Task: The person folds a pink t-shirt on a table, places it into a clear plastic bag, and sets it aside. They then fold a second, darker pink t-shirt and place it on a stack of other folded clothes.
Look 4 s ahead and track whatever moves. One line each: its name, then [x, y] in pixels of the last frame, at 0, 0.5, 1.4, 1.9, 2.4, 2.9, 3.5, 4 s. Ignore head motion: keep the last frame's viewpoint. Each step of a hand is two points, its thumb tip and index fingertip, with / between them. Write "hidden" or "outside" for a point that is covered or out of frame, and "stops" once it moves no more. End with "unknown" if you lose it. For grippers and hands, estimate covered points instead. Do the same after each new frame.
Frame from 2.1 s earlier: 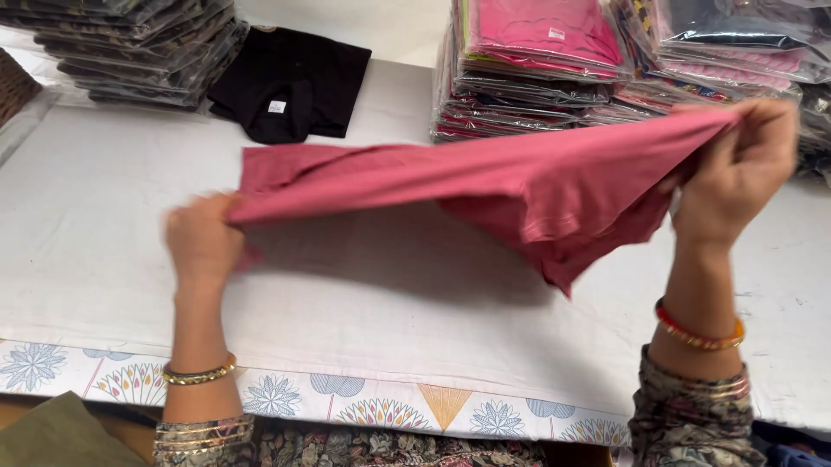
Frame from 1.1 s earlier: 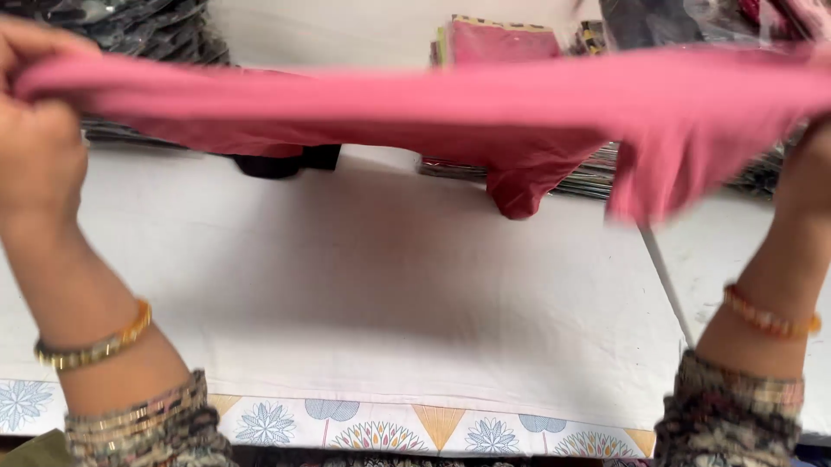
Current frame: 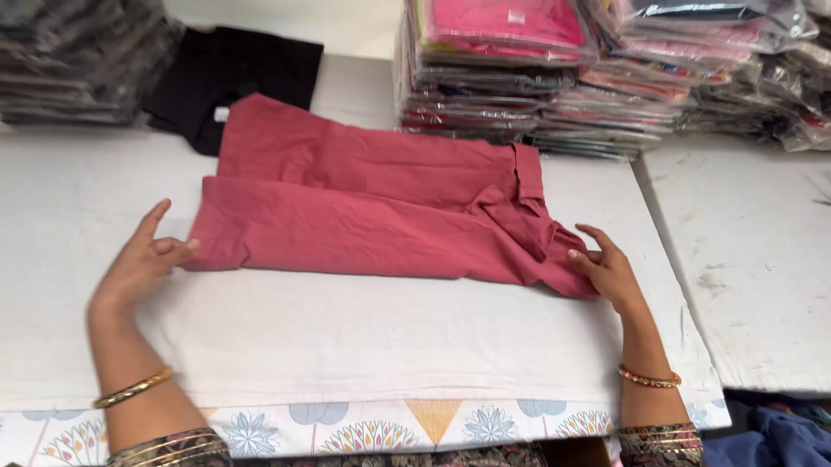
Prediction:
dark pink t-shirt: [383, 214] [368, 211] [358, 260] [366, 255] [360, 259] [371, 261] [376, 255] [362, 273]
left hand: [198, 240]/[165, 203] [171, 268]/[161, 217] [145, 358]/[139, 317] [384, 295]/[400, 243] [358, 234]/[367, 196] [258, 175]/[258, 155] [191, 173]/[191, 172] [136, 252]/[162, 238]
right hand: [571, 252]/[576, 230] [592, 253]/[600, 219] [591, 329]/[584, 308] [515, 236]/[508, 203] [560, 192]/[565, 168] [519, 159]/[520, 143] [565, 124]/[565, 118] [570, 268]/[555, 256]

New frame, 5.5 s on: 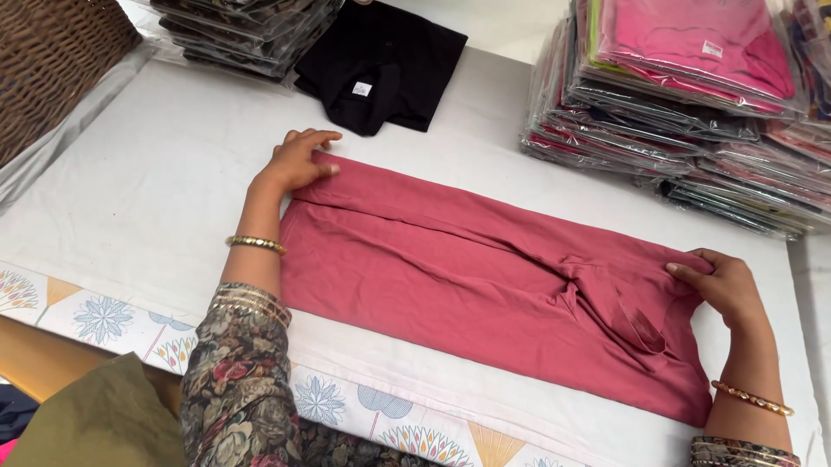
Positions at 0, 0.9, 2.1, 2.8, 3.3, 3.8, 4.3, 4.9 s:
dark pink t-shirt: [487, 279] [484, 270] [464, 261] [470, 265] [463, 263] [454, 265] stops
left hand: [332, 164]/[338, 142] [351, 164]/[346, 128] [584, 367]/[611, 381] [570, 412]/[626, 424] [619, 307]/[657, 301] [581, 275]/[605, 243] [571, 257]/[590, 233] outside/[656, 438]
right hand: [672, 267]/[674, 266] [681, 251]/[699, 234] [640, 316]/[626, 300] [613, 320]/[618, 282] [686, 295]/[667, 288] [648, 303]/[658, 279] [673, 281]/[705, 257] [662, 291]/[676, 273]

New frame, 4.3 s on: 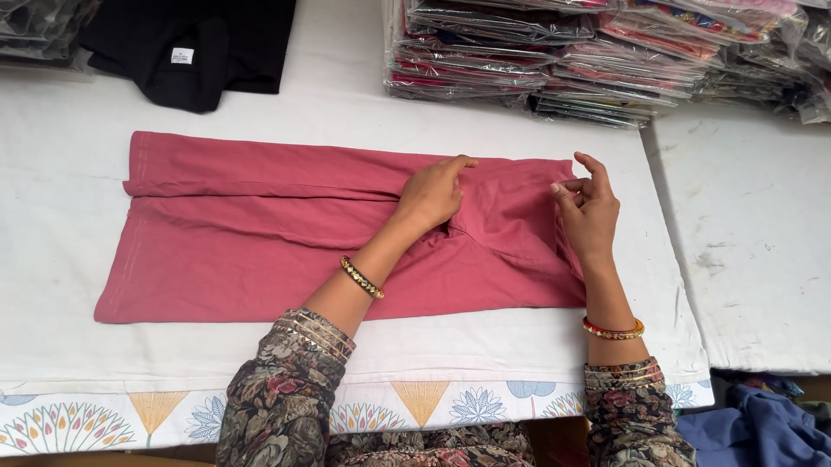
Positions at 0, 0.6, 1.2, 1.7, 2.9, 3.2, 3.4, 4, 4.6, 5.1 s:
dark pink t-shirt: [348, 230] [347, 228] [347, 231] [344, 232] [367, 238] [374, 234] [368, 233] [364, 231] [351, 232] [346, 234]
left hand: [460, 192]/[472, 163] [530, 376]/[565, 332] [527, 250]/[536, 246] [473, 198]/[481, 172] [114, 203]/[117, 185] [144, 206]/[156, 189] [147, 212]/[167, 182] [170, 215]/[163, 197] [218, 197]/[217, 185] [152, 293]/[126, 261]
right hand: [552, 190]/[573, 160] [546, 201]/[554, 181] [548, 199]/[543, 185] [531, 195]/[539, 176] [385, 257]/[372, 233] [291, 262]/[275, 237] [292, 266]/[276, 241] [331, 267]/[313, 236] [555, 197]/[555, 184] [561, 277]/[563, 252]

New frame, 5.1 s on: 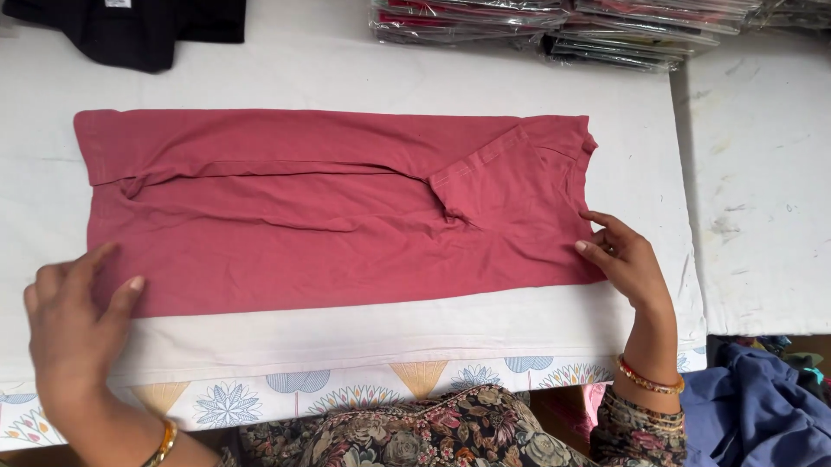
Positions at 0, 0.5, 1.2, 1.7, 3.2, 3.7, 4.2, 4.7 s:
dark pink t-shirt: [344, 210] [398, 214] [391, 216] [391, 218] [363, 224] [362, 225] [347, 222] [340, 219]
left hand: [145, 284]/[112, 252] [101, 284]/[87, 290] [111, 264]/[82, 218] [141, 242]/[125, 210] [101, 311]/[40, 246] [103, 305]/[40, 252] [324, 211]/[338, 185] [426, 191]/[437, 178]
right hand: [579, 243]/[581, 215] [606, 266]/[617, 252] [602, 259]/[614, 243] [580, 260]/[592, 237] [605, 274]/[615, 246] [604, 270]/[613, 243] [546, 192]/[554, 168] [552, 177]/[561, 143]

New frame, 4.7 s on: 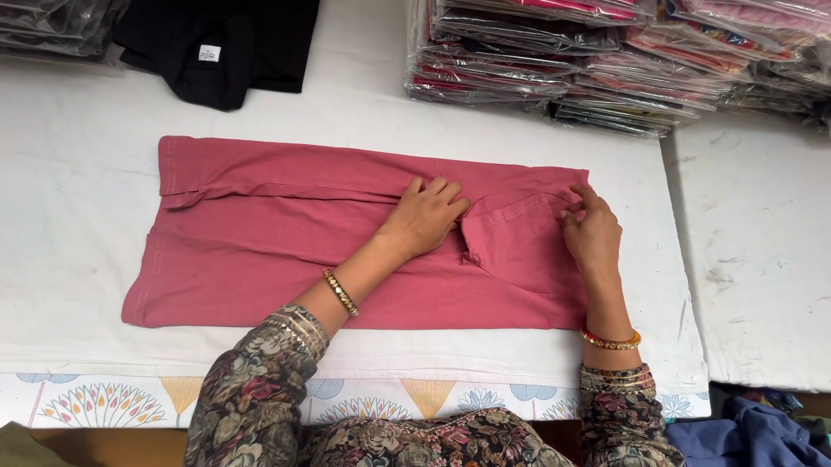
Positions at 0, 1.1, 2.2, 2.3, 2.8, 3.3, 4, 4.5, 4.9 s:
dark pink t-shirt: [370, 237] [359, 245] [371, 241] [365, 241] [365, 246] [379, 252] [371, 255] [376, 254] [365, 254]
left hand: [450, 218]/[460, 208] [405, 200]/[405, 175] [165, 218]/[170, 211] [158, 221]/[172, 214] [395, 242]/[406, 228] [498, 258]/[508, 257] [520, 314]/[546, 300] [538, 312]/[546, 303] [519, 285]/[533, 254]
right hand: [564, 216]/[573, 187] [554, 141]/[558, 121] [566, 256]/[566, 245] [567, 263]/[569, 253] [603, 229]/[587, 201] [588, 221]/[581, 210] [599, 216]/[584, 188] [600, 216]/[586, 192] [540, 219]/[546, 185]

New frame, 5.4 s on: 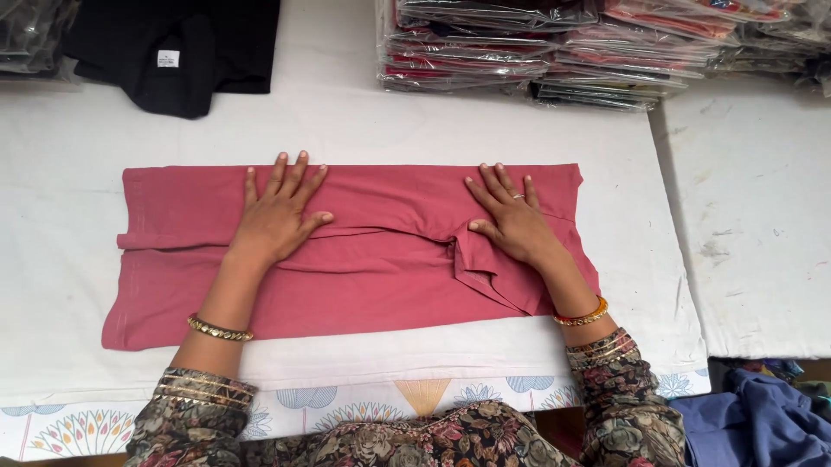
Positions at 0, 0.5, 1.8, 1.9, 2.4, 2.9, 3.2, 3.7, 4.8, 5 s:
dark pink t-shirt: [353, 250] [353, 250] [353, 250] [353, 250] [342, 261] [322, 259] [339, 251] [341, 251] [430, 240] [448, 241]
left hand: [329, 215]/[319, 166] [350, 236]/[344, 182] [202, 279]/[160, 241] [146, 280]/[101, 255] [165, 312]/[129, 323] [158, 330]/[129, 291] [190, 334]/[167, 284] [175, 313]/[142, 300] [451, 321]/[469, 304] [509, 323]/[529, 308]
right hand: [472, 224]/[475, 177] [465, 232]/[469, 182] [337, 341]/[298, 290] [332, 334]/[298, 289] [153, 181]/[132, 158] [190, 170]/[158, 181] [219, 164]/[199, 174] [185, 169]/[185, 170] [449, 156]/[437, 156] [499, 162]/[491, 158]

